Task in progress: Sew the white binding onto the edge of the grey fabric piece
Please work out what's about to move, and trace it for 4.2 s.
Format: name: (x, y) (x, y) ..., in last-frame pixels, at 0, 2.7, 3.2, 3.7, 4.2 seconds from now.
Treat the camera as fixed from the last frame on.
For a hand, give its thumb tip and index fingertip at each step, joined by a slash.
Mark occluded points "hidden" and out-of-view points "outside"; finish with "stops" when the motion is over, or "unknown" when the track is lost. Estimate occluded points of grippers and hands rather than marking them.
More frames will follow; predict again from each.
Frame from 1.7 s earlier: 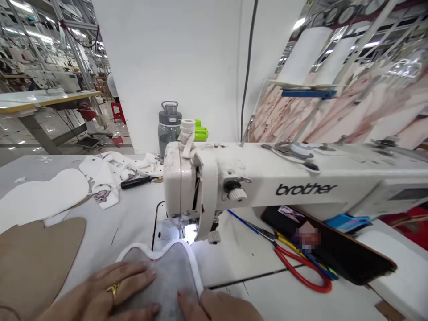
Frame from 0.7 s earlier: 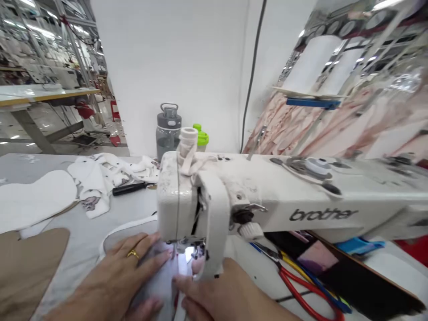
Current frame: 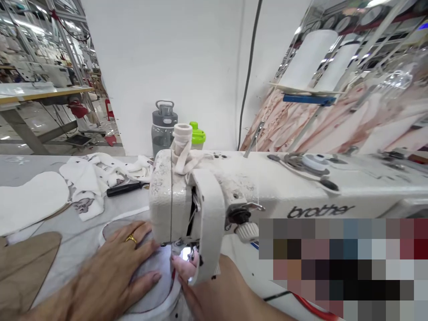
grey fabric piece with white binding: (144, 266) (135, 256) (122, 267) (120, 266) (121, 273)
left hand: (157, 272)/(161, 249) (143, 269)/(157, 252) (154, 277)/(162, 252) (143, 287)/(157, 258) (150, 288)/(161, 256)
right hand: (183, 277)/(182, 273) (179, 289)/(184, 290) (179, 287)/(179, 281) (180, 285)/(181, 287) (181, 290)/(176, 277)

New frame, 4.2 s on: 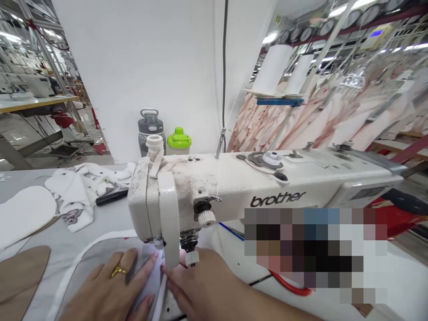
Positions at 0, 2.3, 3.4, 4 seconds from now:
grey fabric piece with white binding: (114, 276) (108, 246) (100, 258) (97, 281)
left hand: (143, 288)/(153, 257) (145, 271)/(156, 268) (139, 266)/(152, 260) (151, 277)/(157, 261)

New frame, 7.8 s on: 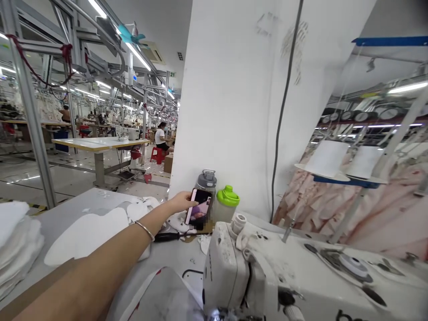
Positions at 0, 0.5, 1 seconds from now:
grey fabric piece with white binding: (164, 299) (164, 299) outside
left hand: (201, 201)/(200, 200) (179, 212)/(176, 210) outside

